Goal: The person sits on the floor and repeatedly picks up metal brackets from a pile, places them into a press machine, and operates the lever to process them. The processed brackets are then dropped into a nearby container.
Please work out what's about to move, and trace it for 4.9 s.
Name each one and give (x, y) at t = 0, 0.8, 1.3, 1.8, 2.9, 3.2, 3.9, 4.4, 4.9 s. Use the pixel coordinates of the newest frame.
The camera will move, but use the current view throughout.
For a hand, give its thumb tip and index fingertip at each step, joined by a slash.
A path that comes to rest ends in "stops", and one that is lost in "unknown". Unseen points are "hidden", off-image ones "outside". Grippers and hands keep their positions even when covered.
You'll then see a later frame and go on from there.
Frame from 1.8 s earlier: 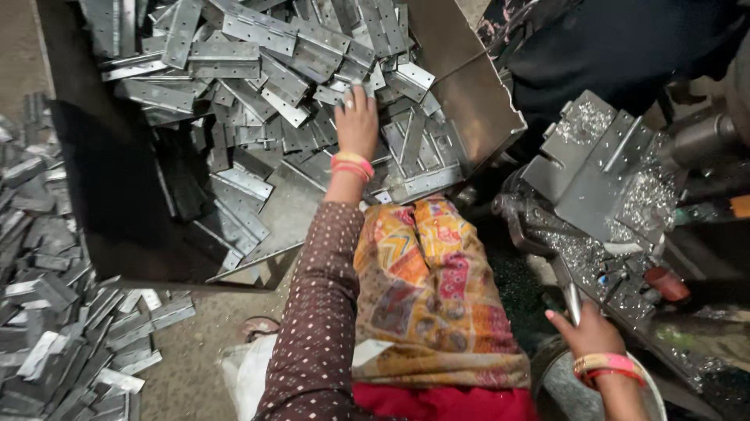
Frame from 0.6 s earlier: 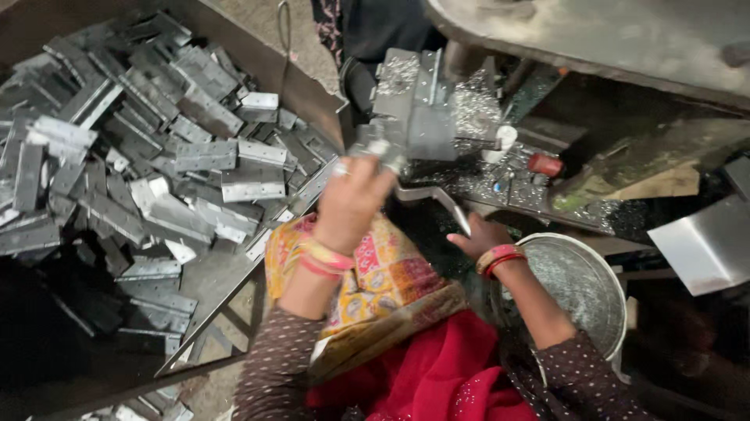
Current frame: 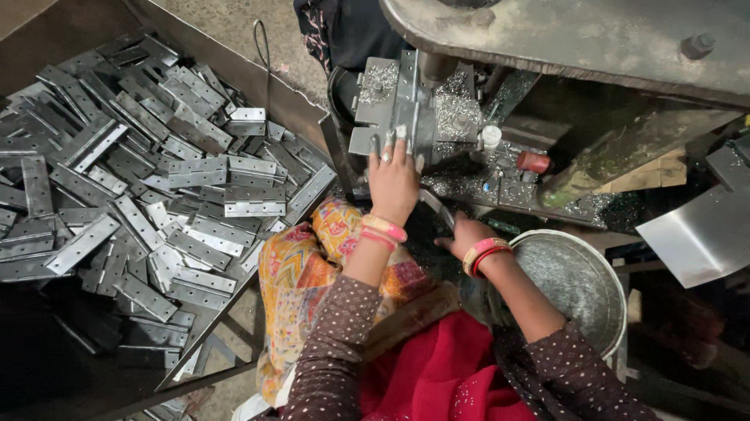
steel hinge bracket: (410, 119) (410, 104) (411, 103) (414, 99) (419, 91) (424, 162) (408, 131) (414, 122) (414, 110)
left hand: (415, 166)/(407, 157) (408, 140)/(404, 130) (411, 151)/(405, 147) (416, 136)/(413, 136) (418, 134)/(415, 134) (420, 191)/(417, 175) (409, 154)/(386, 138) (417, 152)/(406, 147) (410, 145)/(408, 141)
right hand: (439, 243)/(462, 226) (441, 243)/(459, 236) (441, 243)/(460, 227) (440, 242)/(461, 226) (446, 228)/(468, 215) (453, 216)/(477, 197) (451, 216)/(473, 199) (439, 239)/(460, 225) (437, 239)/(458, 220)

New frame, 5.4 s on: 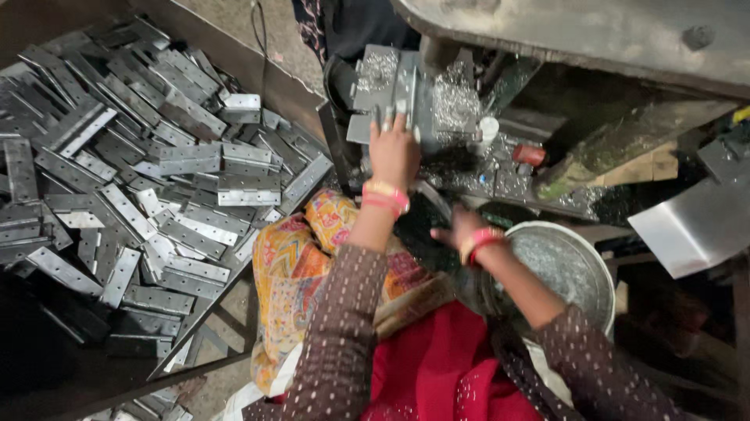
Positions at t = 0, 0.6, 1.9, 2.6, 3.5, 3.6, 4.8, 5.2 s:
bent metal press lever: (432, 198) (436, 197) (440, 194) (425, 206) (418, 211) (421, 205) (420, 216) (427, 202)
steel hinge bracket: (410, 94) (415, 80) (405, 77) (405, 77) hidden hidden hidden hidden
steel hinge bracket: (250, 191) (250, 191) (249, 168) (403, 140) (379, 104) (379, 103) (389, 119) (400, 107)
left hand: (411, 141)/(408, 136) (410, 122)/(410, 125) (255, 179)/(259, 177) (404, 168)/(396, 158) (383, 143)/(380, 136) (381, 121)/(380, 112) (407, 141)/(399, 141) (406, 132)/(403, 130)
right hand: (434, 232)/(455, 213) (433, 232)/(454, 213) (442, 223)/(464, 213) (426, 237)/(446, 224) (420, 244)/(439, 231) (425, 242)/(444, 229) (421, 242)/(439, 230) (426, 234)/(448, 219)

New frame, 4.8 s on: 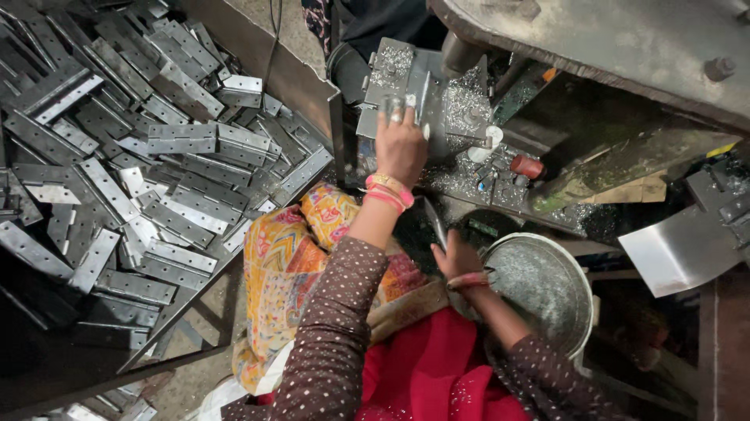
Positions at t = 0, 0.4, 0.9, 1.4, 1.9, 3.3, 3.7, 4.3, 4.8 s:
bent metal press lever: (429, 214) (438, 200) (436, 198) (433, 200) (428, 211) (443, 166) (442, 191) (423, 206) (422, 200)
steel hinge bracket: (416, 103) (426, 92) (426, 78) (426, 78) (424, 77) (420, 92) (426, 94) (407, 123) (405, 113)
left hand: (428, 130)/(418, 130) (424, 122)/(421, 120) (421, 121)/(418, 121) (422, 117)/(418, 118) (419, 114)/(416, 115) (429, 120)/(412, 103) (439, 132)/(420, 110) (409, 159)/(402, 150) (399, 148)/(398, 145)
right hand: (428, 241)/(448, 230) (436, 233)/(458, 219) (434, 233)/(456, 211) (433, 236)/(455, 218) (424, 244)/(446, 228) (433, 192)/(445, 186) (430, 206)/(436, 192) (419, 233)/(438, 217) (418, 232)/(437, 211)

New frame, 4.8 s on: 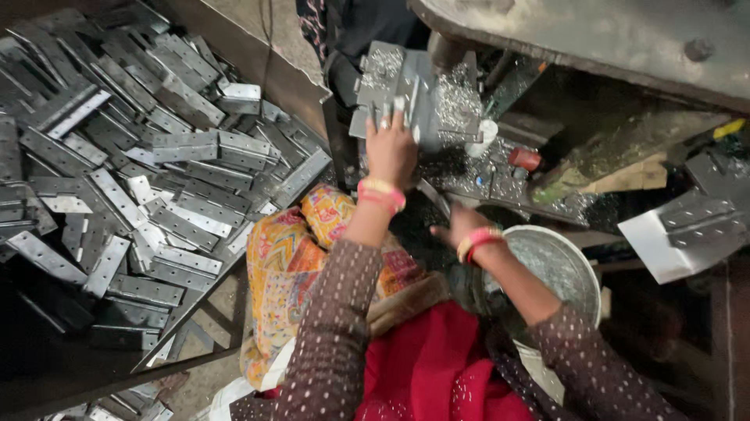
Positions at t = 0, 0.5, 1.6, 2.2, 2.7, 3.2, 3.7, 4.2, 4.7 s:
bent metal press lever: (434, 196) (429, 200) (439, 211) (442, 183) (435, 200) (426, 205) (429, 201) (423, 219) (428, 203)
steel hinge bracket: (411, 103) (414, 94) (420, 68) (412, 68) (412, 68) (412, 68) (412, 68) hidden hidden
steel hinge bracket: (185, 146) (185, 146) hidden (161, 142) (209, 131) (403, 148) (410, 117) (406, 121) (409, 108)
left hand: (407, 139)/(405, 136) (415, 138)/(409, 137) (416, 125)/(413, 117) (215, 134)/(202, 128) (173, 139)/(160, 114) (395, 183)/(369, 156) (422, 154)/(410, 151) (402, 153)/(397, 146) (404, 146)/(401, 142)
right hand: (430, 232)/(450, 208) (429, 232)/(450, 211) (430, 235)/(450, 223) (446, 217)/(469, 207) (436, 231)/(458, 219) (426, 239)/(450, 226) (426, 232)/(449, 215) (419, 247)/(439, 233) (426, 237)/(449, 225)

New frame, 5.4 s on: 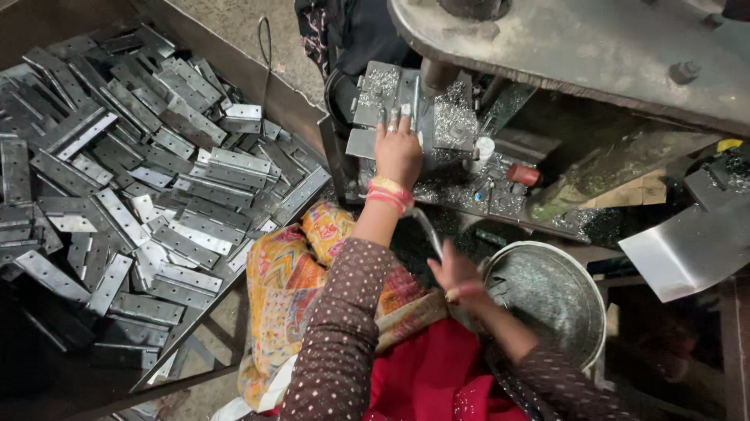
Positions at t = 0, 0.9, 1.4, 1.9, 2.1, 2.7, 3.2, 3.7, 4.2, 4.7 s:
steel hinge bracket: (412, 102) (411, 100) (416, 167) (390, 134) (408, 143) (407, 132) (402, 122) (409, 105) (410, 97) (411, 89)
left hand: (415, 138)/(412, 138) (411, 137)/(406, 139) (412, 187)/(411, 177) (405, 156)/(384, 140) (413, 172)/(399, 162) (405, 160)/(398, 151) (405, 162)/(398, 158) (410, 150)/(408, 145) (409, 142)/(405, 139) (386, 154)/(383, 142)
right hand: (427, 253)/(446, 242) (428, 241)/(450, 228) (441, 220)/(472, 201) (438, 225)/(464, 206) (434, 229)/(459, 208) (421, 254)/(442, 229) (422, 257)/(441, 244) (423, 256)/(442, 246) (423, 245)/(443, 223) (432, 244)/(452, 239)

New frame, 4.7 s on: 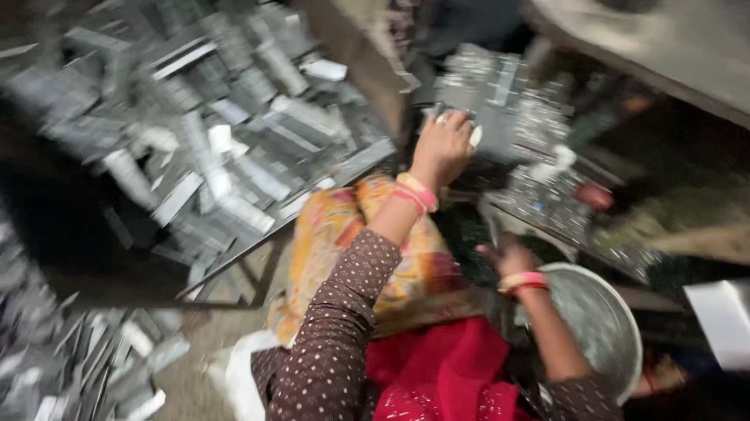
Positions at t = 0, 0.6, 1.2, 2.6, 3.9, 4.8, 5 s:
bent metal press lever: (487, 220) (498, 208) (479, 209) (479, 216) (472, 224) (475, 218) (471, 225)
steel hinge bracket: (308, 111) (306, 97) (391, 96) (491, 115) (489, 105) (499, 94) (501, 90)
left hand: (461, 140)/(460, 127) (323, 101)/(326, 101) (361, 104)/(365, 75) (482, 152)/(477, 144) (477, 148)/(471, 141) (483, 137)/(481, 135) (482, 145)/(478, 145)
right hand: (479, 243)/(499, 243) (494, 240)/(518, 237) (475, 243)/(499, 233) (469, 240)/(494, 235) (466, 252)/(486, 249) (467, 247)/(490, 241) (459, 253)/(480, 249)

